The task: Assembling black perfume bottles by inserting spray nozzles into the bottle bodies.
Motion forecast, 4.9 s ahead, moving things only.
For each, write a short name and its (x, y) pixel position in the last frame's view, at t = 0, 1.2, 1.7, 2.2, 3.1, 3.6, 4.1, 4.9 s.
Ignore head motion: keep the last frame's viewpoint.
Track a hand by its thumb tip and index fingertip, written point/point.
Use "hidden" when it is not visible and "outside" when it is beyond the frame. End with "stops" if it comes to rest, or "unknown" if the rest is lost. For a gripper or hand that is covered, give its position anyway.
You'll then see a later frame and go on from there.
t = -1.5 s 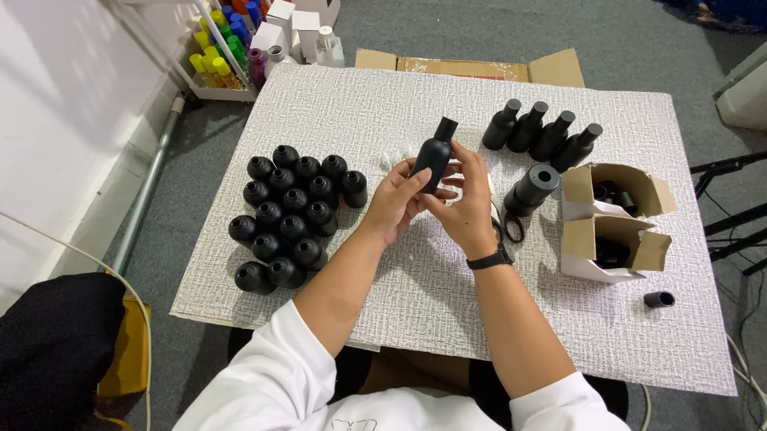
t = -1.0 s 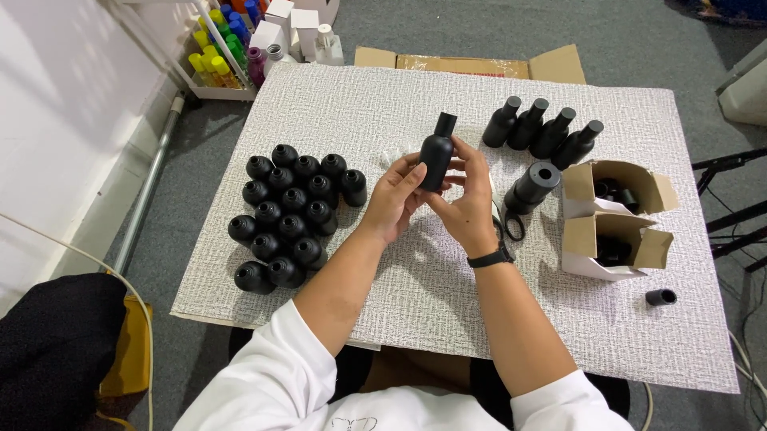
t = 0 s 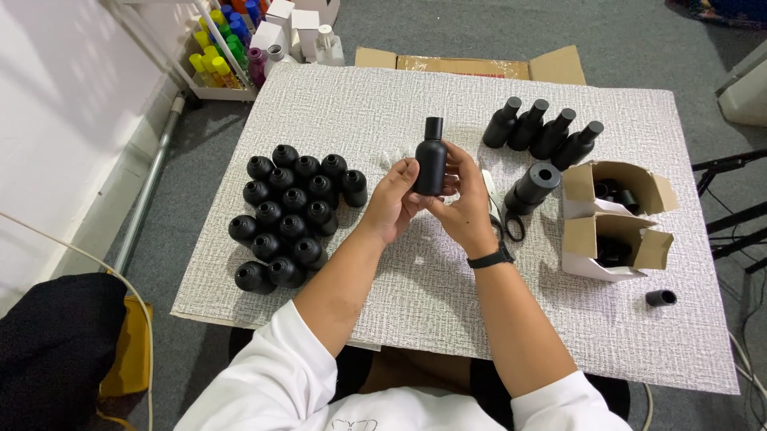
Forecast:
left hand: (414, 161)/(424, 168) (417, 162)/(425, 162) (420, 169)/(421, 157) (414, 167)/(408, 155) (429, 176)/(415, 143) (428, 171)/(417, 139) (425, 170)/(418, 145) (428, 174)/(416, 149)
right hand: (408, 196)/(443, 142) (408, 196)/(436, 152) (413, 192)/(437, 149) (420, 185)/(439, 149) (453, 167)/(452, 143) (451, 169)/(457, 144) (457, 166)/(464, 160) (459, 162)/(472, 137)

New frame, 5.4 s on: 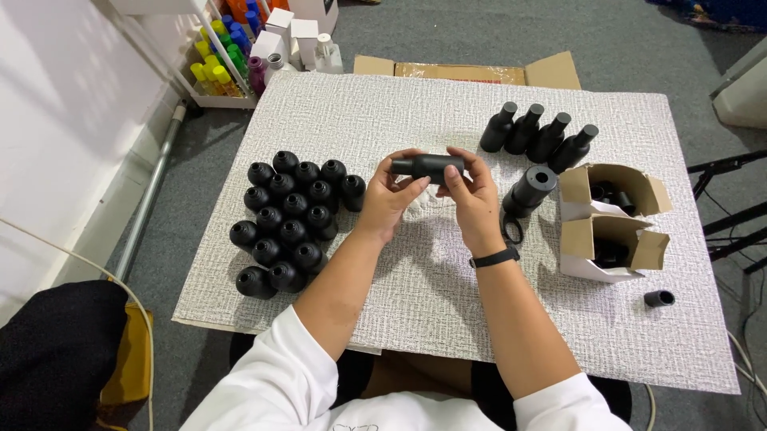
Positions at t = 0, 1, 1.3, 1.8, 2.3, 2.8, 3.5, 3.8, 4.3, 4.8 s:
left hand: (427, 180)/(412, 152) (422, 176)/(411, 147) (420, 173)/(410, 147) (425, 173)/(414, 141) (422, 170)/(411, 143) (428, 176)/(413, 152) (417, 169)/(403, 148) (412, 165)/(401, 152) (418, 170)/(405, 145) (418, 168)/(408, 142)
right hand: (449, 165)/(451, 147) (454, 167)/(446, 158) (443, 172)/(445, 151) (436, 177)/(452, 146) (440, 172)/(456, 143) (459, 159)/(446, 156) (444, 171)/(452, 148) (433, 177)/(448, 157) (456, 162)/(452, 153) (455, 166)/(454, 143)

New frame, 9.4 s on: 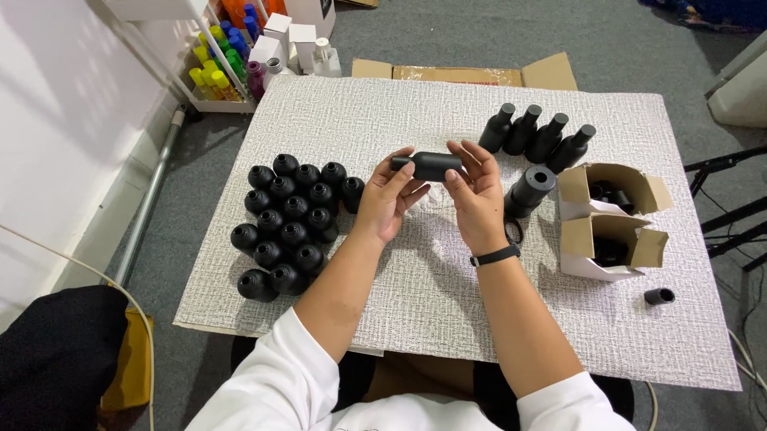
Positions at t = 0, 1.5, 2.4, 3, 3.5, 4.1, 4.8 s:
black capped perfume bottle: (428, 166) (418, 172) (437, 179) (434, 174) (437, 175) (437, 174) (444, 173)
left hand: (411, 166)/(409, 150) (413, 169)/(405, 158) (431, 181)/(434, 168) (422, 171)/(438, 171) (438, 181)/(433, 173) (421, 170)/(428, 175) (429, 179)/(439, 177)
right hand: (450, 170)/(466, 143) (410, 201)/(427, 162) (413, 202)/(455, 140) (415, 200)/(454, 134) (415, 199)/(455, 135) (418, 197)/(461, 132) (421, 194)/(464, 131)

